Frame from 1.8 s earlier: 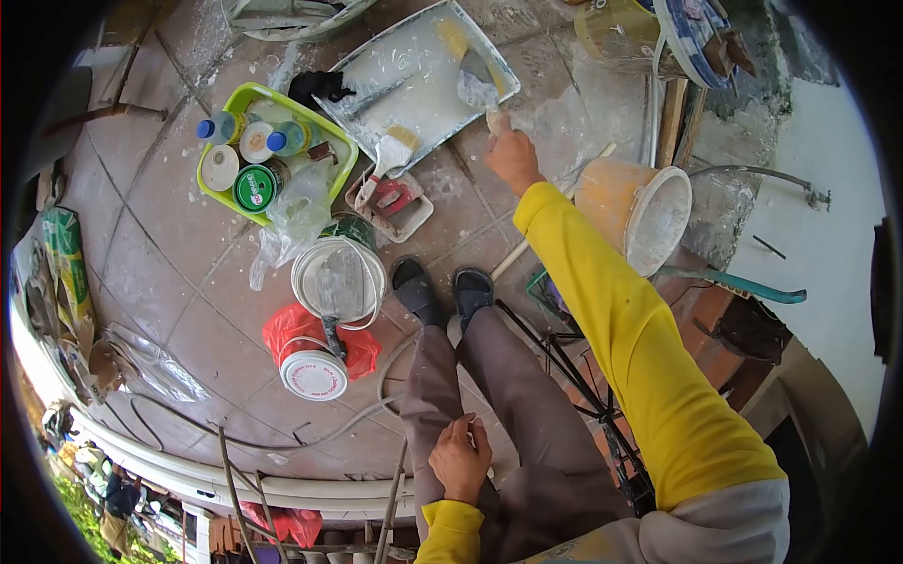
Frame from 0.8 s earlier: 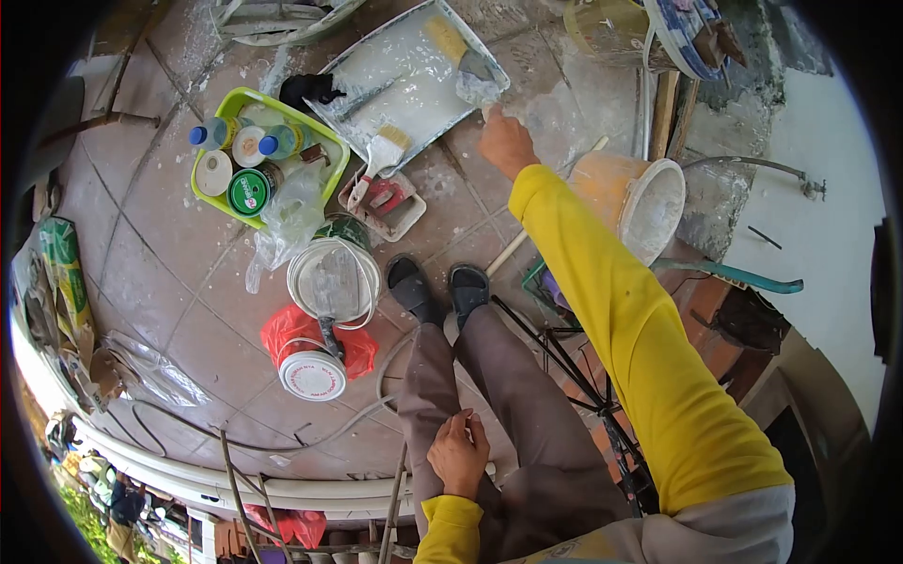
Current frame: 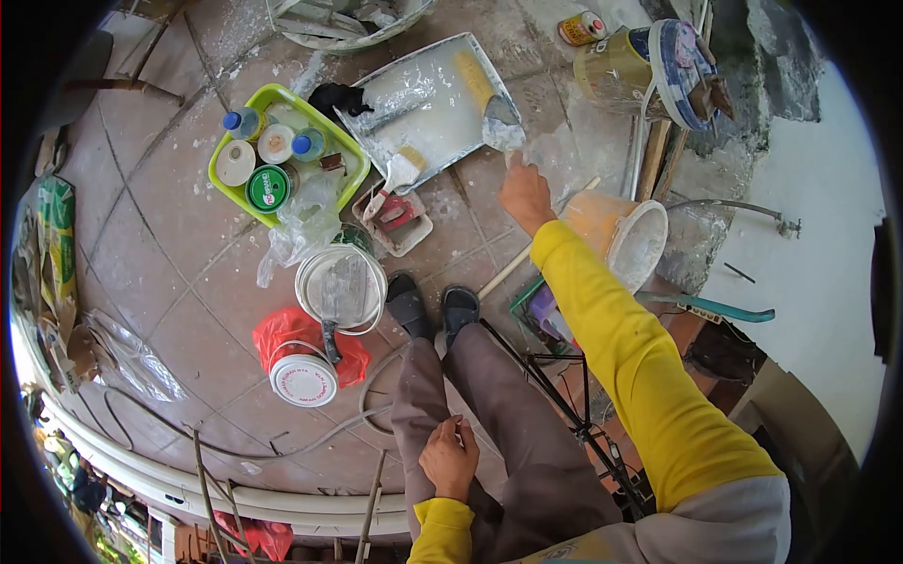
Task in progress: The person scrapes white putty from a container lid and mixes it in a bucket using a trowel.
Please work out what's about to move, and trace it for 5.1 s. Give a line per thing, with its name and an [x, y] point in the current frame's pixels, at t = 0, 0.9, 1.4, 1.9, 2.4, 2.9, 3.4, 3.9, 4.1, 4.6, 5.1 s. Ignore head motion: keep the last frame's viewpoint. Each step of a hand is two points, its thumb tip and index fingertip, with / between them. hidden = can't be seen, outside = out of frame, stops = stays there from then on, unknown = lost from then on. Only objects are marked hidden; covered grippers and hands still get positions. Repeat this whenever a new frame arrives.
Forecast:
pointed trowel with wooden handle: [505, 135] [511, 147] [497, 127] [461, 137] [494, 120] [552, 218] [611, 349] [551, 471] [541, 534] outside outside
left hand: [464, 423]/[460, 422] [472, 424]/[468, 422] [468, 427]/[463, 425] [466, 428]/[462, 426] [470, 430]/[466, 427] [468, 446]/[463, 442] [448, 528]/[435, 517] outside outside outside outside
right hand: [508, 175]/[518, 155] [517, 180]/[527, 162] [501, 156]/[509, 146] [479, 163]/[486, 155] [498, 151]/[506, 141] [575, 255]/[562, 254] [600, 371]/[591, 367] [531, 502]/[534, 488] [502, 559]/[513, 538] outside outside

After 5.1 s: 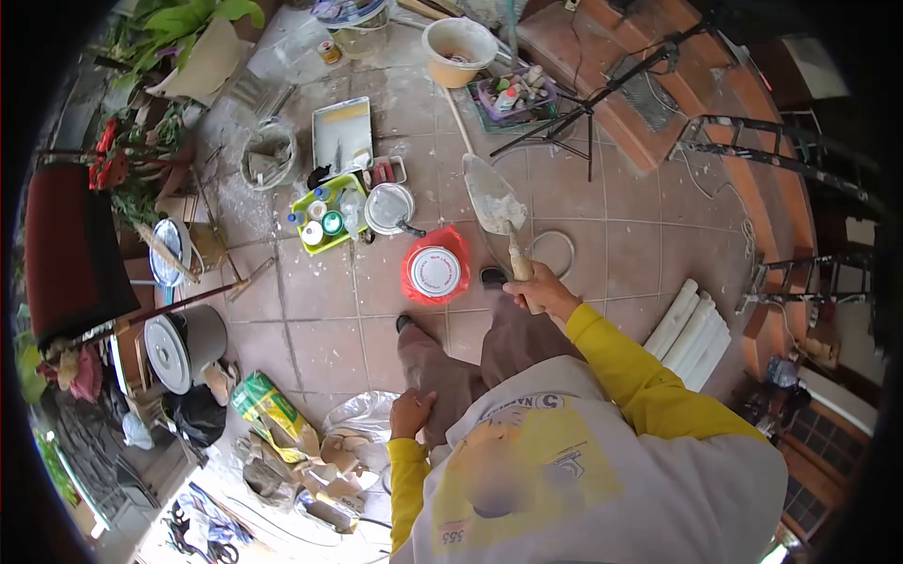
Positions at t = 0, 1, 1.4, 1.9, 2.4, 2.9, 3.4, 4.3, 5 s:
pointed trowel with wooden handle: [501, 214] [487, 386] [495, 395] [495, 362] [510, 249] [503, 257] [487, 248] stops
left hand: [435, 394]/[419, 402] [394, 423]/[385, 420] [377, 425]/[365, 428] [407, 336]/[405, 332] [411, 230]/[403, 226] [386, 240]/[385, 237] [331, 238]/[334, 235] [319, 230]/[318, 226] [314, 224]/[316, 222]
right hand: [510, 286]/[515, 279] [462, 437]/[478, 432] [453, 449]/[462, 444] [457, 403]/[467, 401] [482, 281]/[490, 278] [490, 273]/[493, 270] [476, 266]/[479, 264] stops

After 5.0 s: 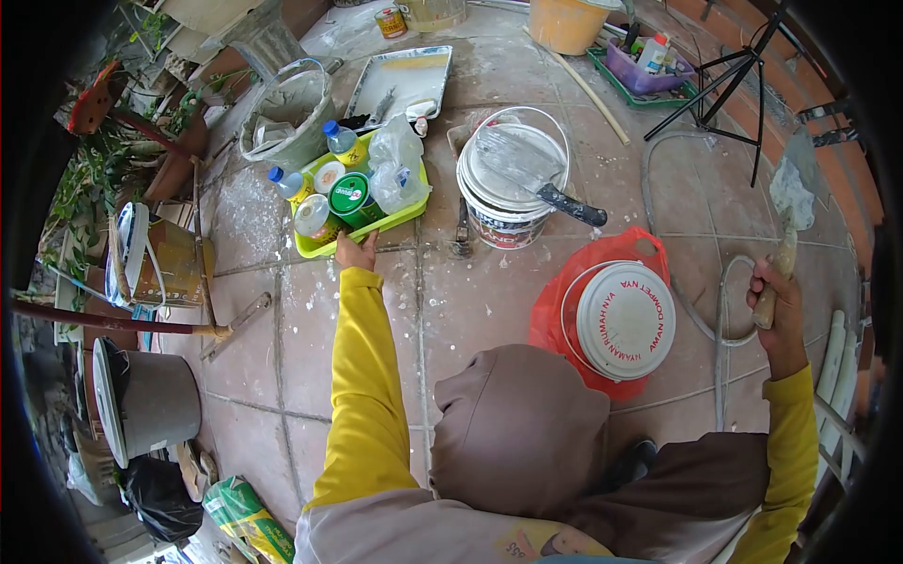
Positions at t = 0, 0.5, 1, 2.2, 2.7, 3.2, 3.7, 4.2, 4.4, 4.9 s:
pointed trowel with wooden handle: [792, 204] [800, 207] [800, 213] [784, 209] [776, 204] [774, 203] [765, 197] [767, 205] [764, 211] [778, 213]
small dirty metal scoop: [461, 235] [461, 235] [461, 235] [414, 272] [330, 244] [298, 191] [303, 195] stops
white and green bucket with scraper on its lid: [509, 183] [509, 183] [509, 183] [509, 183] [509, 183] [509, 183] [509, 183] [509, 183] [509, 181] [466, 155]
left hand: [343, 224]/[348, 227] [456, 253]/[436, 236] [464, 259]/[454, 242] [435, 307]/[435, 305] [356, 262]/[353, 262] [313, 216]/[313, 215] [302, 233]/[300, 224] [441, 264]/[434, 261] [532, 249]/[489, 238] [496, 193]/[453, 194]
right hand: [764, 260]/[763, 261] [771, 265]/[771, 265] [771, 270]/[771, 267] [758, 268]/[759, 264] [751, 263]/[751, 263] [749, 263]/[749, 264] [741, 262]/[744, 262] [736, 272]/[739, 274] [731, 280]/[735, 278] [746, 285]/[750, 285]

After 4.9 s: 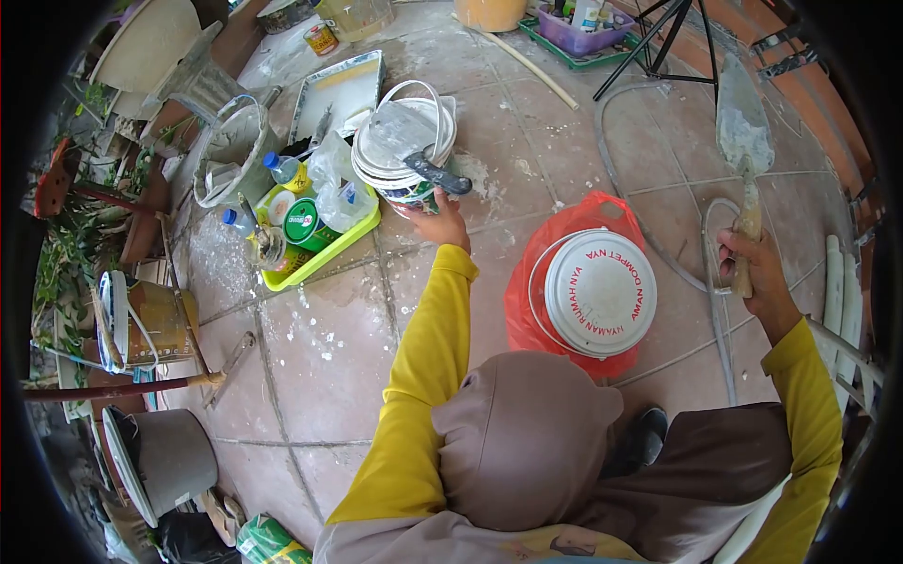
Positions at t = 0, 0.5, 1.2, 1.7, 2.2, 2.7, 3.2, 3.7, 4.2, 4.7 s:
pointed trowel with wooden handle: [745, 145] [748, 154] [704, 243] [639, 223] [626, 252] [646, 289] [638, 279] [659, 279] [652, 303] [641, 311]
white-lidded paint pail in red plastic bag: [595, 290] [595, 290] [597, 296] [515, 265] [506, 266] [507, 268] [499, 269] [507, 266] stops
left hand: [442, 188]/[400, 198] [425, 190]/[417, 189] [531, 280]/[533, 281] [445, 235]/[449, 227] [461, 237]/[470, 238] [465, 233]/[465, 231] [463, 231]/[458, 225] [479, 232]/[466, 222] [482, 232]/[466, 211] [500, 229]/[482, 208]
right hand: [723, 231]/[728, 230] [724, 243]/[726, 239] [657, 286]/[657, 283] [585, 282]/[589, 274] [607, 325]/[604, 325] [653, 357]/[654, 349] [649, 324]/[657, 314] [665, 309]/[665, 286] [664, 320]/[661, 312] [648, 309]/[657, 301]

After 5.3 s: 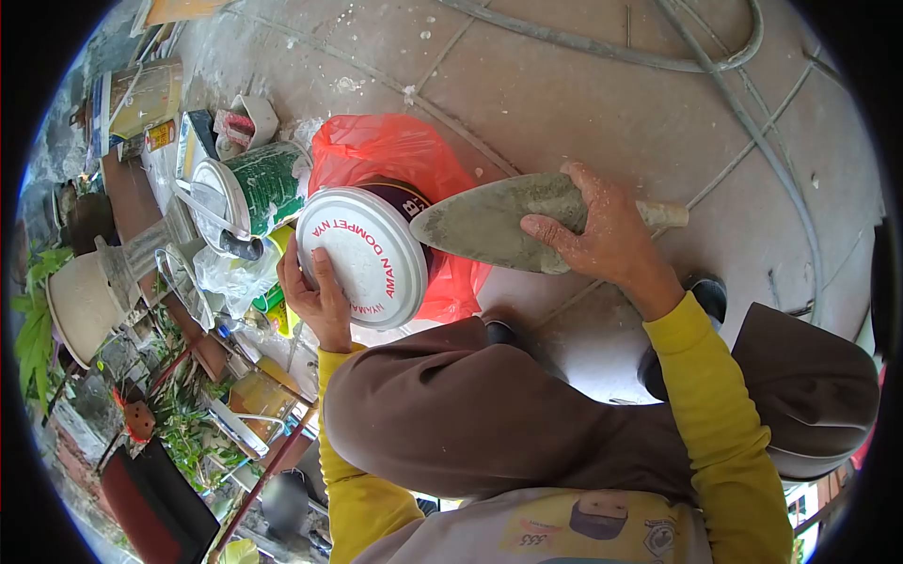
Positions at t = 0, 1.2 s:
pointed trowel with wooden handle: [525, 223] [527, 241]
right hand: [529, 223]/[561, 184] [535, 243]/[565, 209]

